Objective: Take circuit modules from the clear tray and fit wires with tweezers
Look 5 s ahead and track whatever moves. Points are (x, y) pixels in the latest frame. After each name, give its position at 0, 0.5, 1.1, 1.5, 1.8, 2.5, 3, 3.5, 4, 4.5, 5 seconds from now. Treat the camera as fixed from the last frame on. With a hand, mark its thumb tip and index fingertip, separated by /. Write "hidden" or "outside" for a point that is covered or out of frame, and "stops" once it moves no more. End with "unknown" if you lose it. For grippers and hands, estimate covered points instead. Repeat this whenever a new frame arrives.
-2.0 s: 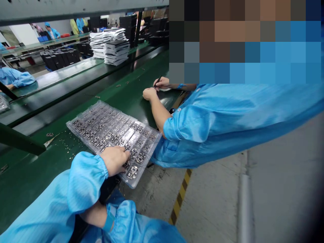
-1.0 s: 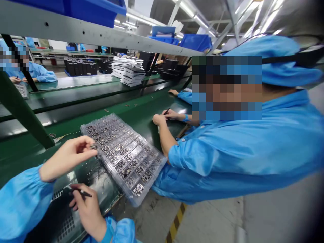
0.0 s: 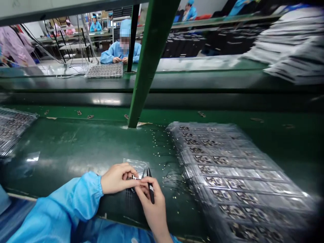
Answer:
black tweezers: (150, 186) (153, 186) (152, 184) (152, 185) (153, 185) (160, 199) (159, 197) (165, 199) (160, 199) stops
small black circuit module: (135, 180) (134, 183) (134, 184) (134, 186) (135, 184) (135, 197) (135, 196) (135, 197) (135, 198) stops
left hand: (139, 183)/(137, 179) (134, 176)/(135, 176) (135, 178)/(134, 180) (135, 179)/(134, 181) (135, 179)/(133, 181) (137, 190)/(132, 194) (136, 189)/(133, 193) (137, 189)/(133, 191) (138, 190)/(133, 190) (139, 191)/(133, 190) (138, 194)/(136, 192)
right hand: (136, 184)/(141, 183) (138, 183)/(144, 183) (138, 183)/(143, 182) (139, 182)/(143, 181) (138, 183)/(144, 181) (151, 191)/(149, 194) (148, 190)/(151, 198) (155, 190)/(157, 198) (150, 191)/(154, 198) stops

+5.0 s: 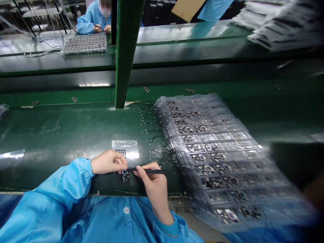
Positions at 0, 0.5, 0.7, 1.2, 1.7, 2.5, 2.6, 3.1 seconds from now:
black tweezers: (147, 171) (147, 171) (147, 171) (146, 170) (143, 167) (140, 166) (141, 167) (140, 164)
small black circuit module: (126, 175) (127, 175) (127, 175) (126, 173) (125, 169) stops
left hand: (128, 170)/(125, 168) (125, 169)/(126, 168) (125, 167)/(127, 168) (125, 166)/(128, 163) stops
right hand: (137, 166)/(141, 170) (137, 166)/(141, 171) (137, 166)/(141, 171) (141, 165)/(135, 160) (130, 167)/(133, 163) (128, 168)/(132, 163) stops

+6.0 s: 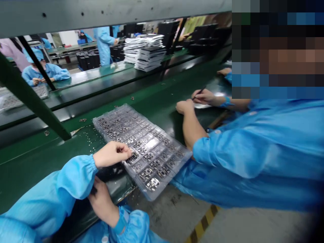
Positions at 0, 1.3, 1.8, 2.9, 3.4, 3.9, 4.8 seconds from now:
black tweezers: hidden (87, 182) (89, 182) (88, 180) (90, 180) (100, 179) (100, 187)
small black circuit module: (132, 156) (73, 191) (73, 192) (75, 192) (75, 192) (71, 190) (81, 206)
left hand: (131, 155)/(127, 159) (73, 184)/(76, 185) (73, 184)/(76, 186) (74, 186)/(76, 187) (73, 187)/(74, 188) (70, 185)/(71, 190) (81, 197)/(83, 198)

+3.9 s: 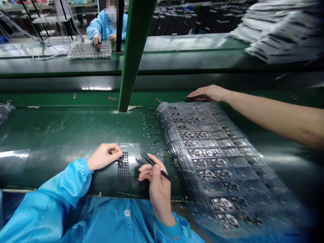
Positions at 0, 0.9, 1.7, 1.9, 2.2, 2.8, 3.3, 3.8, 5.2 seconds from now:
black tweezers: (156, 167) (153, 175) (149, 174) (149, 174) (148, 174) (151, 173) (150, 173) (149, 174) (148, 170)
small black circuit module: (122, 159) (126, 177) (126, 177) (126, 177) (126, 177) (126, 176) (126, 176) (126, 176) (127, 169)
left hand: (123, 155)/(121, 158) (128, 170)/(129, 172) (128, 170)/(125, 172) (128, 169)/(125, 172) (128, 169)/(126, 172) (129, 169)/(126, 170) (130, 170)/(126, 170) (130, 170)/(126, 170) (129, 164)/(126, 166)
right hand: (153, 164)/(145, 158) (145, 169)/(143, 171) (139, 170)/(142, 175) (139, 170)/(142, 176) (139, 170)/(142, 176) (141, 168)/(144, 173) (141, 167)/(142, 173) (141, 167)/(142, 173) (141, 166)/(137, 162)

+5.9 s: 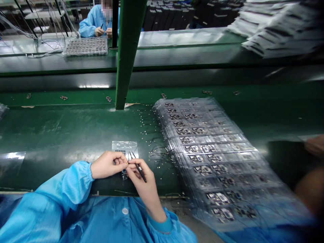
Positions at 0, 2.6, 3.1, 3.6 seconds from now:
black tweezers: (139, 168) (146, 169) hidden hidden
small black circuit module: (125, 173) (211, 180) stops
left hand: (126, 165)/(125, 167) (196, 143)/(192, 145) (201, 158)/(207, 157) (189, 160)/(204, 156)
right hand: (127, 167)/(129, 165) (143, 165)/(136, 158) unknown

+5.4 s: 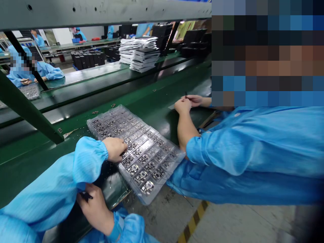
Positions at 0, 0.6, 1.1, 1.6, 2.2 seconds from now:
left hand: (121, 158)/(124, 152) (116, 164)/(126, 153) (117, 166)/(127, 154) (119, 156)/(123, 152) (116, 149)/(120, 148)
right hand: (80, 191)/(78, 191) (77, 193)/(72, 190) (78, 194)/(76, 192) (78, 194)/(72, 188) (80, 193)/(72, 187)

